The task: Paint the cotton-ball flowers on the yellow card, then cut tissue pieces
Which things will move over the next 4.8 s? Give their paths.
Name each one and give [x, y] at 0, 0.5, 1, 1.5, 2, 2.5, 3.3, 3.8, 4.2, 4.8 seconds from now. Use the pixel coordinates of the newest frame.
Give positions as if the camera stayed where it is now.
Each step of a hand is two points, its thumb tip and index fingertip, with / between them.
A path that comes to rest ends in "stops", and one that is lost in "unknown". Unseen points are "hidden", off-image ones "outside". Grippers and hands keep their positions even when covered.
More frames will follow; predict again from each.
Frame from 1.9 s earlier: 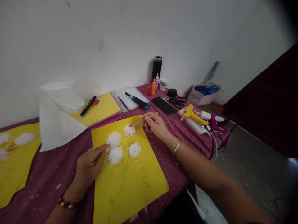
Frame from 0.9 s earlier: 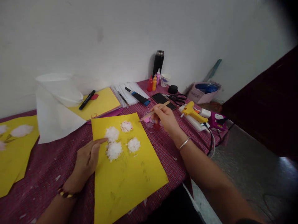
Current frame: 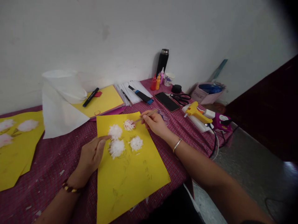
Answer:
wooden craft stick: [145, 117] [162, 107] [166, 113] [158, 116] [146, 122] [148, 121] [156, 118] [169, 113] [160, 116] [153, 121]
left hand: [104, 140]/[110, 139] [105, 140]/[110, 138] [107, 139]/[106, 135] [104, 139]/[104, 129] [105, 139]/[106, 130] stops
right hand: [142, 115]/[141, 117] [157, 105]/[155, 110] [162, 110]/[162, 115] [156, 109]/[156, 116] [143, 118]/[144, 123] [145, 117]/[145, 121] [153, 113]/[154, 118] [166, 109]/[166, 113] [158, 111]/[159, 116] [149, 117]/[150, 121]

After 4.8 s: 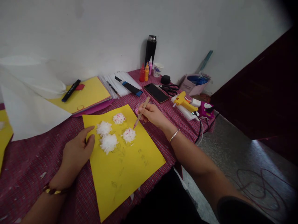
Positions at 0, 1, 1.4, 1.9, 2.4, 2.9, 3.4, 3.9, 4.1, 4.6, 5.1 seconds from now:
wooden craft stick: [142, 113] [138, 117] [133, 121] [156, 103] [142, 115] [139, 117] [141, 115] [135, 123] [136, 119] [158, 104] [142, 113]
right hand: [137, 109]/[138, 113] [134, 113]/[136, 117] [129, 117]/[132, 120] [153, 100]/[154, 105] [138, 108]/[142, 115] [134, 114]/[137, 118] [135, 112]/[139, 117] [129, 120]/[133, 123] [131, 117]/[135, 120] [153, 100]/[155, 104] [140, 107]/[142, 113]

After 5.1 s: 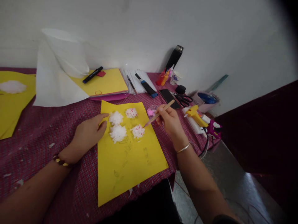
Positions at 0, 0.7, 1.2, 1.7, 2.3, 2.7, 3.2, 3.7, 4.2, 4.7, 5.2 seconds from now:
wooden craft stick: [159, 113] [145, 123] [151, 118] [147, 119] [169, 111] [156, 114] [146, 118] [151, 118] [171, 108] [168, 112] [134, 108]
right hand: [159, 107]/[158, 113] [142, 120]/[143, 125] [148, 116]/[147, 120] [145, 118]/[144, 122] [166, 107]/[165, 111] [156, 109]/[154, 114] [143, 116]/[142, 120] [148, 116]/[147, 121] [168, 104]/[166, 110] [166, 107]/[165, 112] [133, 107]/[132, 109]

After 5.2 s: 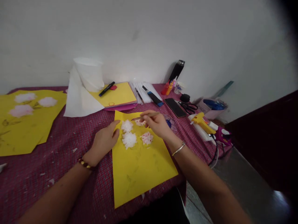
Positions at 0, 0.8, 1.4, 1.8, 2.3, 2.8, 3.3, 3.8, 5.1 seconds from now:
wooden craft stick: [144, 116] [140, 117] [183, 117] [181, 123] [141, 117] [141, 119] [167, 114] [181, 125] [141, 118]
left hand: [118, 129]/[118, 121] [117, 129]/[118, 121] [118, 128]/[116, 121] [118, 128]/[117, 121] [118, 130]/[121, 127] [118, 130]/[121, 127] [118, 129]/[118, 123] stops
right hand: [144, 116]/[142, 117] [138, 119]/[135, 120] [182, 114]/[178, 117] [178, 119]/[176, 123] [139, 117]/[136, 121] [141, 118]/[138, 122] [165, 113]/[163, 114] [178, 123]/[177, 125] [138, 118]/[138, 121]

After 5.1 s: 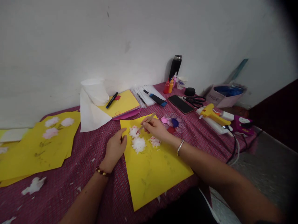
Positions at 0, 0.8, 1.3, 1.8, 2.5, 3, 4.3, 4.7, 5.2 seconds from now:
wooden craft stick: [146, 123] [143, 126] [144, 126] [185, 118] [167, 117] [144, 123] [183, 117] [182, 120] [155, 117]
right hand: [143, 123]/[143, 126] [140, 127]/[137, 129] [143, 126]/[141, 127] [183, 115]/[182, 118] [167, 114]/[165, 117] [141, 121]/[142, 124] [182, 112]/[180, 118] [180, 118]/[178, 121] [153, 116]/[151, 119]

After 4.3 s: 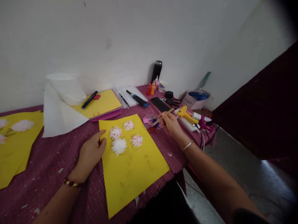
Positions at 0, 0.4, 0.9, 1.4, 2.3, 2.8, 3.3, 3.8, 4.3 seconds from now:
wooden craft stick: [162, 117] [161, 120] [135, 118] [128, 119] [147, 114] [162, 120] [140, 126] [125, 132] [145, 121]
left hand: [105, 138]/[105, 131] [104, 138]/[104, 131] [104, 138]/[105, 131] [105, 138]/[106, 131] [104, 138]/[105, 131] [101, 138]/[100, 137] [104, 139]/[105, 137] stops
right hand: [161, 112]/[160, 118] [159, 118]/[158, 121] [133, 116]/[132, 119] [126, 118]/[125, 121] [145, 111]/[144, 115] [158, 119]/[158, 122] [138, 123]/[137, 128] [123, 131]/[122, 136] [141, 119]/[141, 122]

